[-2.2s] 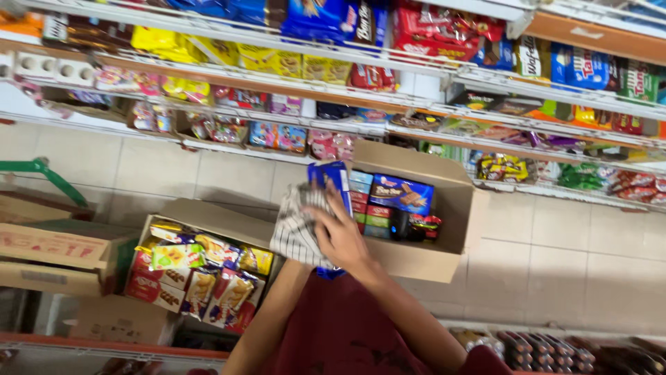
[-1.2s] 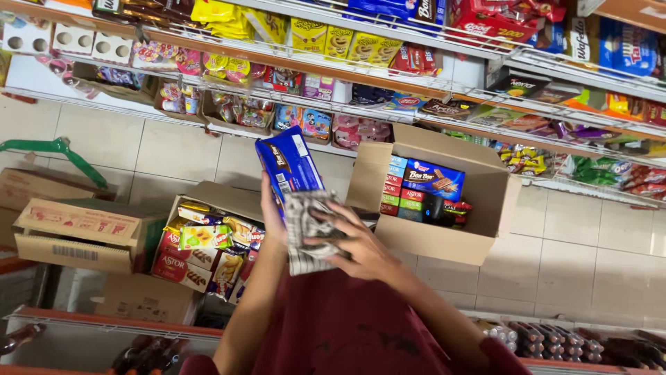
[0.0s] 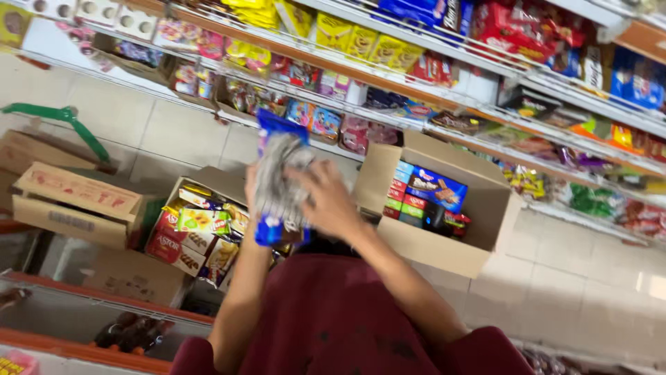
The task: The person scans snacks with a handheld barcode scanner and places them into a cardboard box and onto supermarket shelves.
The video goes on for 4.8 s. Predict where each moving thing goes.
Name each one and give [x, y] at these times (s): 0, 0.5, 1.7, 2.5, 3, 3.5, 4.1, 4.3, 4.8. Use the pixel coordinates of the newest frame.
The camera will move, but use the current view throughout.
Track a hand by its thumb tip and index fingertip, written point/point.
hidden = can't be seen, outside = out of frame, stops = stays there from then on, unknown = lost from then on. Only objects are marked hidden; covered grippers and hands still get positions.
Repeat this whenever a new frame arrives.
checkered cloth: [281, 179] [331, 223] [415, 172] [419, 153] [441, 109] [454, 90] [442, 181] [428, 194] [426, 215]
blue Bon Bon biscuit pack: [281, 177] [284, 168] [461, 153] [517, 59] [564, 18] [582, 16] outside stops
left hand: [275, 169]/[278, 154] [267, 151]/[310, 140] [353, 184]/[311, 129] [402, 78]/[389, 48] [448, 73]/[437, 24] [441, 64]/[435, 43] [446, 71]/[456, 35] [434, 63]/[450, 15] [421, 122]/[416, 92]
right hand: [304, 196]/[290, 164] [349, 233]/[338, 211] [436, 152]/[412, 137] [430, 135]/[419, 116] [453, 84]/[445, 73] [441, 66]/[442, 64] [451, 179]/[438, 171] [437, 196]/[425, 189] [430, 216]/[421, 206]

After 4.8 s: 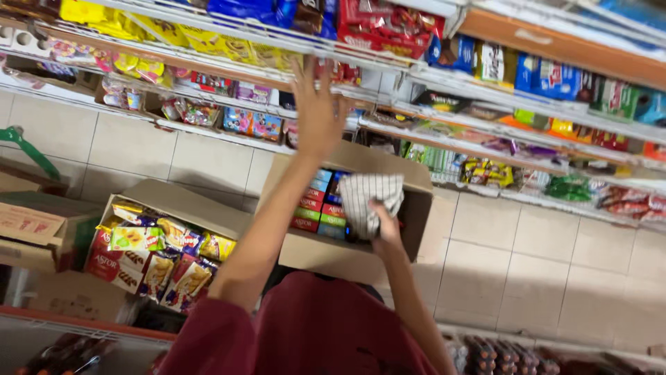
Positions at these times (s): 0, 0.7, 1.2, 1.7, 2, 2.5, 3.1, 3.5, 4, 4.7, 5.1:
checkered cloth: [369, 201] [417, 213] [426, 210] [432, 213] [424, 197] [289, 199] [267, 213] [284, 223] [264, 164] [306, 227] [311, 221]
blue Bon Bon biscuit pack: [336, 187] [336, 187] [377, 162] [385, 164] [386, 161] [282, 196] [192, 200] [217, 211] [217, 210] [260, 211] [287, 200]
left hand: [342, 104]/[327, 71] [368, 187]/[375, 172] [374, 190]/[393, 166] [375, 190]/[386, 159] [370, 183]/[354, 145] [261, 161]/[295, 145] [173, 166]/[215, 146] [238, 165]/[235, 141] [247, 186]/[270, 175] [272, 204]/[276, 179] [305, 198]/[292, 176]
right hand: [372, 202]/[365, 192] [415, 228]/[407, 221] [413, 232]/[406, 226] [415, 232]/[406, 225] [422, 203]/[409, 194] [299, 222]/[295, 196] [282, 215]/[283, 194] [300, 196]/[277, 193] [264, 177]/[267, 159] [320, 203]/[301, 194] [325, 218]/[319, 206]

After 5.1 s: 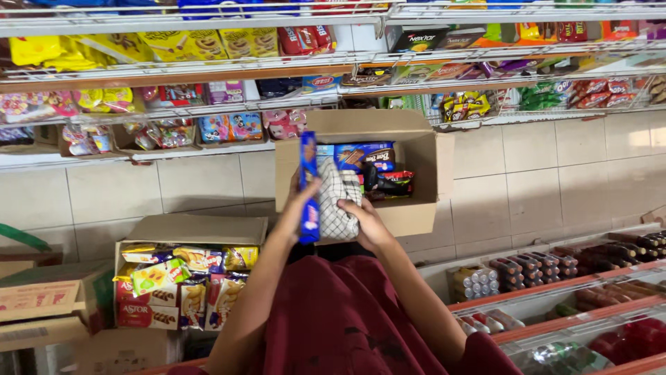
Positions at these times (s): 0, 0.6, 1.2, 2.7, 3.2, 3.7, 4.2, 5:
checkered cloth: [338, 203] [356, 54] [344, 47] [364, 13] stops
black handheld barcode scanner: [383, 182] [383, 182] [383, 182] [311, 192] [327, 187] [350, 126] [357, 79] [356, 86]
blue Bon Bon biscuit pack: [309, 187] [286, 175] [293, 176] [285, 171] [292, 185] [308, 132] [295, 101] outside
left hand: [319, 185]/[300, 167] [264, 175]/[285, 158] [272, 180]/[291, 169] [287, 198]/[279, 167] [300, 204]/[286, 181] [310, 183]/[287, 139] [280, 152]/[266, 124] outside
right hand: [344, 202]/[334, 191] [407, 62]/[375, 54] [360, 52]/[365, 40] [323, 208]/[315, 188] [306, 195]/[310, 189] [325, 143]/[316, 127] [348, 80]/[335, 72] [342, 89]/[345, 80]

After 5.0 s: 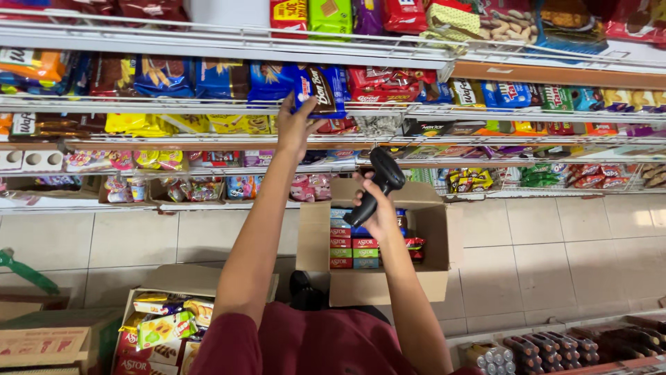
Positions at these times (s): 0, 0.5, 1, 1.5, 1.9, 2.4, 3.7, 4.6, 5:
checkered cloth: [377, 125] [377, 125] [377, 125] hidden hidden hidden [370, 128] [339, 226] [335, 265]
black handheld barcode scanner: [378, 182] [381, 190] [403, 220] [371, 253] [369, 263] [366, 263] [420, 262] stops
blue Bon Bon biscuit pack: [319, 91] [316, 78] [290, 73] hidden hidden hidden hidden hidden hidden
blue Bon Bon biscuit pack: [398, 221] [398, 221] [398, 221] [398, 221] [398, 221] [376, 210] [337, 222] [333, 238] [343, 248]
left hand: [313, 100]/[296, 90] [315, 77]/[288, 63] [325, 176]/[305, 159] [357, 240]/[356, 227] [354, 241]/[359, 217] [348, 247]/[360, 218] [316, 257]/[328, 250] [317, 236]/[338, 234] [320, 243]/[337, 242]
right hand: [367, 184]/[369, 176] [369, 190]/[371, 184] [390, 231]/[394, 224] [377, 267]/[372, 249] [377, 273]/[370, 259] [375, 276]/[368, 259] [360, 150]/[367, 124] [335, 247]/[341, 235] [336, 282]/[336, 261]

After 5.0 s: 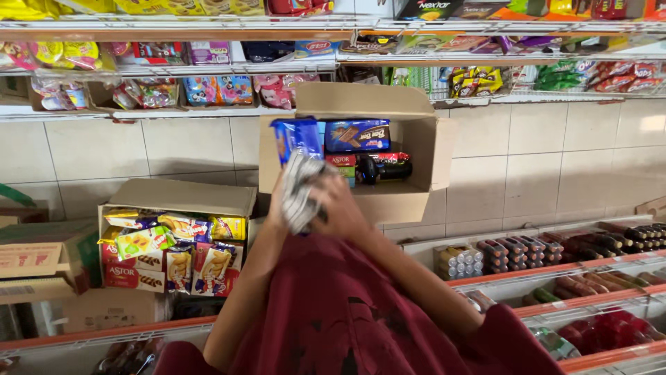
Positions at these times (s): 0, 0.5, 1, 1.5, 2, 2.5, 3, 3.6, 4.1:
checkered cloth: [303, 191] [368, 196] [353, 185] [371, 201] [356, 186] [342, 173] [328, 160] stops
black handheld barcode scanner: [381, 169] [381, 169] [381, 169] [381, 169] [381, 169] [367, 181] [361, 157] [332, 159] [339, 147]
blue Bon Bon biscuit pack: [300, 167] [323, 181] [334, 195] [320, 183] [350, 187] [331, 178] [305, 176] [289, 170] [302, 144]
left hand: [288, 166]/[309, 163] [309, 181]/[328, 179] [329, 171]/[327, 158] [285, 156]/[316, 159] [336, 176]/[315, 160] [329, 188]/[325, 176] [308, 188]/[302, 174] [296, 181]/[283, 163] [324, 190]/[292, 142]
right hand: [310, 209]/[308, 185] [363, 201]/[362, 185] [351, 180]/[346, 162] [366, 197]/[369, 181] [346, 194]/[344, 173] [368, 187]/[367, 166] [368, 179]/[366, 166] [330, 186]/[333, 172] [310, 172]/[314, 145]

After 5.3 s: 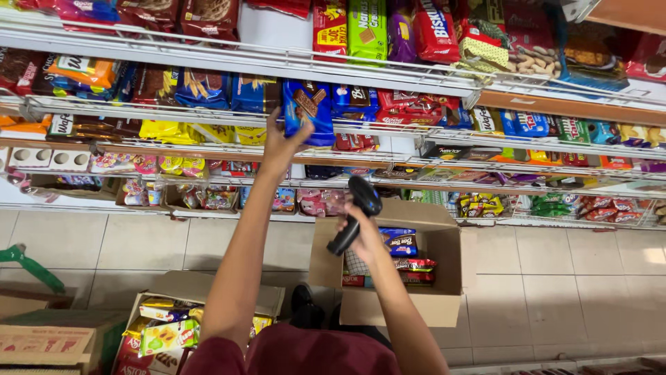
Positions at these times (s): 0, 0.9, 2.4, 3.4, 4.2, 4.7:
checkered cloth: [356, 265] [356, 265] [364, 270] [382, 271] [395, 271] [437, 250]
black handheld barcode scanner: [357, 210] [384, 249] [447, 263] [447, 263] [447, 263] hidden
blue Bon Bon biscuit pack: [396, 243] [396, 243] [387, 250] [437, 269] [375, 277] [376, 266]
left hand: [306, 126]/[288, 114] [347, 196]/[335, 178] [376, 292]/[367, 280] [414, 297]/[420, 255] [370, 275]/[382, 282] [369, 265]/[383, 271]
right hand: [347, 208]/[349, 202] [367, 259]/[367, 255] [402, 250]/[413, 241] [443, 279]/[444, 273] [393, 284]/[394, 265] [442, 265]/[441, 237]

